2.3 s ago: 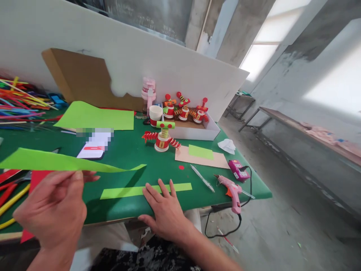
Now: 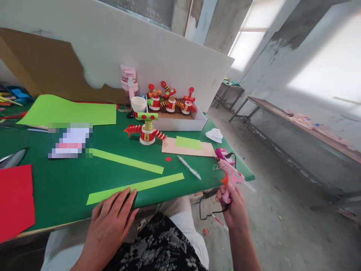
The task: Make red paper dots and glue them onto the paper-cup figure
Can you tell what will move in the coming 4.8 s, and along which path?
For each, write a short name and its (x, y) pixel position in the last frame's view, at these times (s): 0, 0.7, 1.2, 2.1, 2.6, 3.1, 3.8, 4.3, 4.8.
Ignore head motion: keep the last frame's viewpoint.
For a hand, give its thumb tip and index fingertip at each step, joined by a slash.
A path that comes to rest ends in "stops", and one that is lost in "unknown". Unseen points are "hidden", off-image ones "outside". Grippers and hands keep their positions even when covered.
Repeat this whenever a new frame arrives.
pink hot glue gun: (232, 175) (196, 185) (180, 187) (197, 172) stops
right hand: (226, 182)/(225, 183) (191, 194)/(186, 192) (178, 198)/(172, 189) (195, 182)/(192, 179) (199, 181)/(197, 179) (199, 181)/(197, 179) (198, 181)/(196, 181) stops

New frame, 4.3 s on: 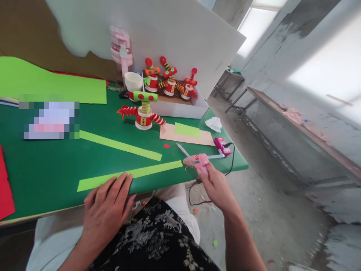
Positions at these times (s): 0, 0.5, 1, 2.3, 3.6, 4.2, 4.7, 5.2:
pink hot glue gun: (200, 161) (199, 161) (198, 160) (197, 161) (103, 164) (97, 164) (95, 166) (105, 163)
left hand: (131, 191)/(133, 172) (132, 191)/(133, 172) (132, 192)/(133, 173) (131, 192)/(132, 173) (129, 194)/(126, 179) (126, 194)/(125, 179) stops
right hand: (199, 169)/(197, 170) (198, 168)/(196, 170) (198, 168)/(197, 171) (196, 170)/(193, 169) (103, 174)/(100, 172) (96, 174)/(96, 172) (96, 176)/(94, 173) (105, 173)/(103, 169)

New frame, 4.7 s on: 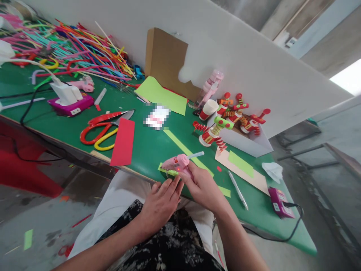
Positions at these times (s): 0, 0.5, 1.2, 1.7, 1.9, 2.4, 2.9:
pink hot glue gun: (179, 163) (185, 164) (186, 163) (206, 167) (232, 184) (290, 221) (263, 205)
left hand: (180, 195)/(183, 182) (179, 194)/(183, 182) (178, 194)/(183, 181) (176, 195)/(183, 182) (178, 194)/(182, 182) (172, 190)/(189, 179) (182, 146)/(182, 146)
right hand: (180, 171)/(174, 166) (185, 172)/(180, 167) (188, 171)/(182, 166) (208, 171)/(200, 173) (237, 190)/(231, 198) (286, 222)/(277, 227) (270, 207)/(264, 214)

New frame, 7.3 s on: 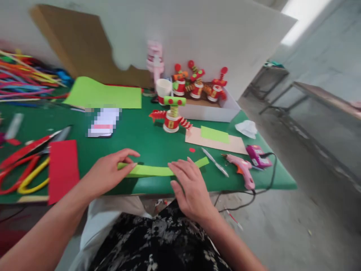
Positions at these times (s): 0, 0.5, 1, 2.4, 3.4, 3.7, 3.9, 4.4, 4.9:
green paper strip: (161, 171) (153, 167) (164, 166) (155, 166) (155, 166) (154, 167) (153, 168) stops
left hand: (135, 163)/(137, 158) (125, 166)/(133, 159) (126, 166)/(133, 162) (116, 164)/(118, 169) (112, 170)/(114, 175) (110, 166)/(116, 167) (137, 182)/(144, 164) (186, 179)/(174, 159) (180, 190)/(166, 165)
right hand: (174, 179)/(166, 166) (176, 164)/(167, 159) (192, 170)/(188, 157) (138, 173)/(139, 162) (138, 174)/(137, 165) (137, 175)/(135, 168) (146, 168)/(144, 155) (179, 167)/(174, 155) (174, 176)/(170, 156)

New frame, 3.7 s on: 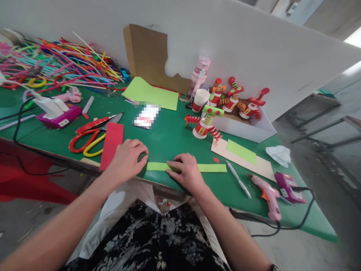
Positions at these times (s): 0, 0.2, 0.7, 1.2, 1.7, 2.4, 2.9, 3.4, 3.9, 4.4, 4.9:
left hand: (149, 155)/(151, 157) (171, 176)/(178, 161) (208, 188)/(200, 165) (200, 196)/(191, 168) (174, 193)/(164, 170) (130, 172)/(143, 165) (126, 179)/(143, 168) (127, 180)/(143, 163) (122, 182)/(141, 159) (122, 186)/(144, 164) (130, 187)/(149, 171)
right hand: (165, 169)/(165, 163) (175, 166)/(176, 154) (202, 175)/(199, 161) (198, 181)/(197, 161) (197, 181)/(198, 161) (149, 189)/(155, 161) (148, 190)/(155, 161) (148, 189)/(155, 161) (148, 194)/(155, 162) (148, 195)/(156, 165) (162, 197)/(175, 168)

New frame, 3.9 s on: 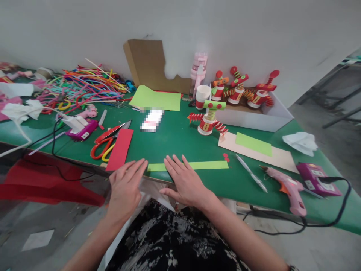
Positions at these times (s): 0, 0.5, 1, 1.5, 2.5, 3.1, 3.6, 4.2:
green paper strip: (190, 166) (190, 166) (190, 166) (190, 166) (180, 190) (159, 201) (170, 197) (161, 164)
left hand: (134, 182)/(148, 160) (135, 186)/(152, 165) (141, 186)/(156, 170) (142, 186)/(154, 169) (147, 199)/(154, 191) (127, 193)/(124, 183) unknown
right hand: (157, 191)/(162, 161) (157, 193)/(164, 164) (170, 194)/(181, 167) (204, 180)/(212, 162) (186, 205)/(192, 176) (202, 226)/(205, 227) (233, 213)/(231, 218) (252, 187)/(241, 184)

